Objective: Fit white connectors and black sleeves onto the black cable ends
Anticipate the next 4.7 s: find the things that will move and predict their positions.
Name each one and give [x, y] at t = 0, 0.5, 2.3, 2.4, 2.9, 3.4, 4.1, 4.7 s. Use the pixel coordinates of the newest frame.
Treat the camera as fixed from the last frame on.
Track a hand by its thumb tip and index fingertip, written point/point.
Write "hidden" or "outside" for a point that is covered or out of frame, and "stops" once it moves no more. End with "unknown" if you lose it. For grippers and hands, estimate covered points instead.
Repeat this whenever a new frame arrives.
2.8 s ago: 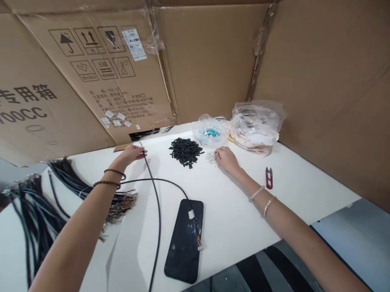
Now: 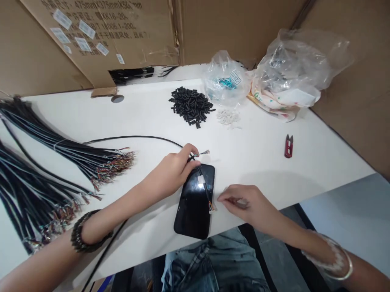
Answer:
black cable with coloured wire ends: [113, 238] [212, 183] [143, 277] [138, 266] [143, 227] [143, 218] hidden hidden
black cable with white label: [155, 138] [157, 145] hidden [229, 234] [198, 209] [169, 189] hidden [159, 142]
small white connector: [221, 202] [230, 207] hidden hidden hidden hidden hidden hidden
left hand: [198, 163]/[197, 160] [213, 190]/[211, 190] [182, 151]/[173, 167] [185, 160]/[174, 174] [161, 151]/[165, 163] [162, 148]/[162, 168] unknown
right hand: [222, 202]/[216, 205] [217, 212]/[220, 210] unknown

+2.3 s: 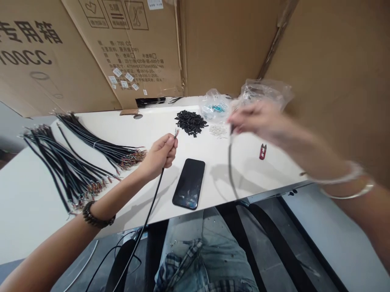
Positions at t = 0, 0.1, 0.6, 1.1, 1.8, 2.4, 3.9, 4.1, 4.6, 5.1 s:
black cable with coloured wire ends: [152, 204] [149, 204] [152, 191] [153, 180] [149, 119] [142, 103] [131, 113] [130, 113] [140, 113] [151, 115]
black cable with white label: hidden [207, 194] [188, 179] [170, 159] [153, 71] [166, 140] [171, 159] stops
left hand: [179, 136]/[174, 149] [181, 145]/[174, 156] [167, 145]/[169, 157] [168, 142]/[166, 158] [156, 48]/[163, 87] [140, 47]/[147, 69] [111, 53]/[115, 57] [114, 57]/[115, 59] [125, 70]/[128, 64] [163, 80]/[167, 84]

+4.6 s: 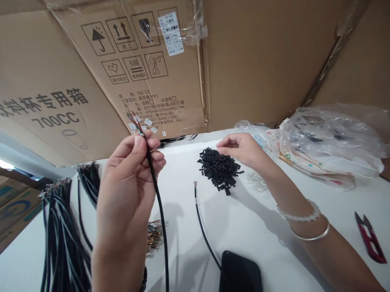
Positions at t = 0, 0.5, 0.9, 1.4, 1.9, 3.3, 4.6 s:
black cable with coloured wire ends: [163, 223] [183, 232] [181, 263] [209, 281] outside outside [210, 223]
left hand: [144, 142]/[146, 138] [200, 147]/[207, 154] [205, 149]/[203, 165] [223, 169]/[216, 195] [236, 178]/[225, 207] [238, 179]/[233, 195] [226, 179]/[233, 186]
right hand: [217, 151]/[217, 149] [221, 147]/[221, 146] [242, 146]/[239, 151] [228, 168]/[219, 159] [251, 169]/[244, 181] [239, 162]/[262, 172] [244, 178]/[249, 169]

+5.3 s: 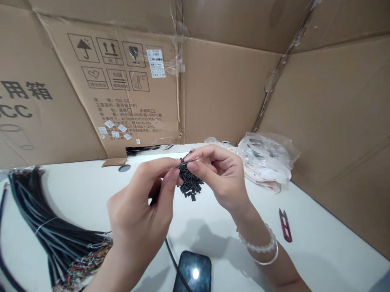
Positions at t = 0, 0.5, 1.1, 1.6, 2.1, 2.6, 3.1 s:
black cable with coloured wire ends: [155, 199] [177, 169] [167, 234] [161, 238] [168, 238] [166, 242] [157, 243]
left hand: [174, 176]/[179, 165] [175, 172]/[178, 167] [176, 174]/[178, 171] [175, 171]/[177, 175] [174, 167]/[177, 165] [173, 170]/[174, 173] [161, 157]/[162, 164]
right hand: [182, 167]/[186, 163] [184, 161]/[187, 162] [182, 168]/[184, 168] [180, 170]/[183, 170] [179, 171]/[181, 168] [177, 174]/[177, 178] [185, 156]/[182, 167]

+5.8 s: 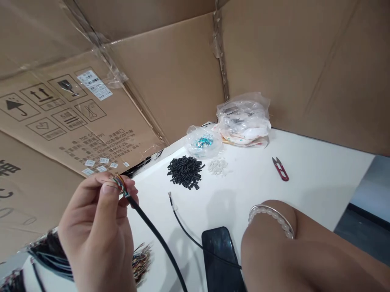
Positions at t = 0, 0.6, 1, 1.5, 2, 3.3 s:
black cable with coloured wire ends: [157, 235] [162, 231] [152, 238] [150, 234] [144, 236] [146, 231]
small white connector: hidden hidden hidden [133, 150] [126, 162] [131, 173]
left hand: [121, 176]/[125, 185] [123, 174]/[126, 178] [120, 177]/[124, 185] [140, 189]/[149, 199] [135, 191]/[138, 196] [140, 187]/[110, 193]

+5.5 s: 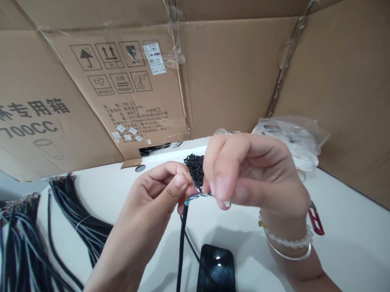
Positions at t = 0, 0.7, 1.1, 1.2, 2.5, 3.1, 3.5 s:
black cable with coloured wire ends: hidden [197, 253] [196, 255] [196, 255] [204, 257] [195, 231] [122, 223]
small white connector: hidden [195, 169] [194, 181] [195, 182] [201, 183] [203, 148] hidden

